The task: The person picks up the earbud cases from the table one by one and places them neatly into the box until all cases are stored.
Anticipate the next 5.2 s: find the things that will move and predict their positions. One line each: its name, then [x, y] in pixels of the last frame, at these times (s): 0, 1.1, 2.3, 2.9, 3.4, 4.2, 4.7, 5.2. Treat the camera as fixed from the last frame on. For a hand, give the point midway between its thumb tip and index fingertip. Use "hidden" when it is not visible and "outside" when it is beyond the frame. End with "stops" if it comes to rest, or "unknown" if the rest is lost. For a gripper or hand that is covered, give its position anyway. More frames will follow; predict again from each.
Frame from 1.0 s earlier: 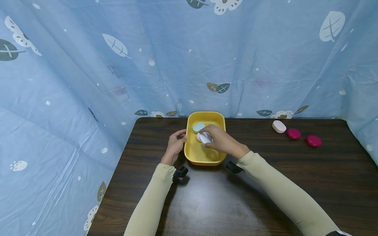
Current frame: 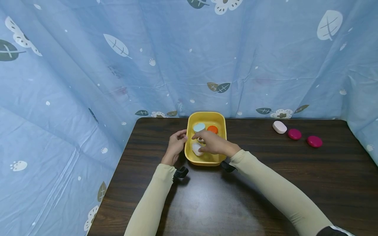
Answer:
pale pink oblong earbud case: [279, 127] [279, 127] [280, 125] [278, 125] [269, 128] [243, 121] [224, 124] [210, 131]
right hand: [194, 146] [250, 124] [281, 125] [279, 126] [269, 126] [243, 121] [222, 126] [208, 133]

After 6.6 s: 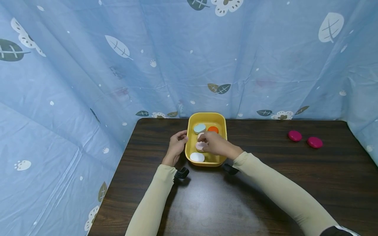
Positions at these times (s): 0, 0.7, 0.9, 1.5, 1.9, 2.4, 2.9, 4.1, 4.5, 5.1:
magenta round earbud case: [295, 136] [295, 136] [295, 136] [295, 136] [295, 136] [293, 134] [291, 135] [247, 132] [232, 131] [216, 135]
right hand: [199, 146] [227, 132] [243, 129] [280, 128] [287, 131] [290, 134] [291, 135] [245, 133] [230, 132] [212, 138]

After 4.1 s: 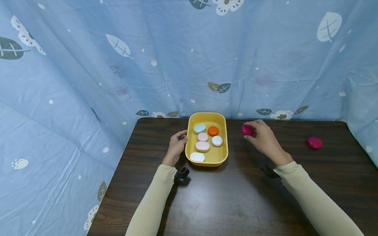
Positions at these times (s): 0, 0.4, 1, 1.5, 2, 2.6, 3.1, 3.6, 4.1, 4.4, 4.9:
magenta round earbud case: [248, 130] [233, 129] [217, 133] [212, 138] [211, 141] [216, 152] [212, 158] stops
right hand: [245, 131] [231, 131] [213, 137] [209, 142] [208, 145] [209, 143] [221, 136] [252, 131] [282, 134] [295, 136] [312, 139]

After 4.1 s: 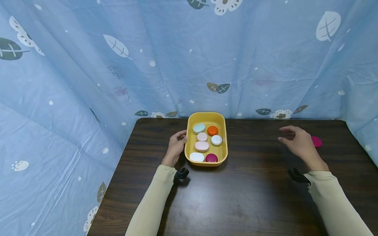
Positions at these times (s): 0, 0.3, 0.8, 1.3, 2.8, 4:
magenta round earbud case: [315, 142] [315, 142] [315, 142] [313, 140] [242, 128] [212, 143]
right hand: [281, 134] [294, 136] [312, 138] [317, 141] [240, 130] [208, 147]

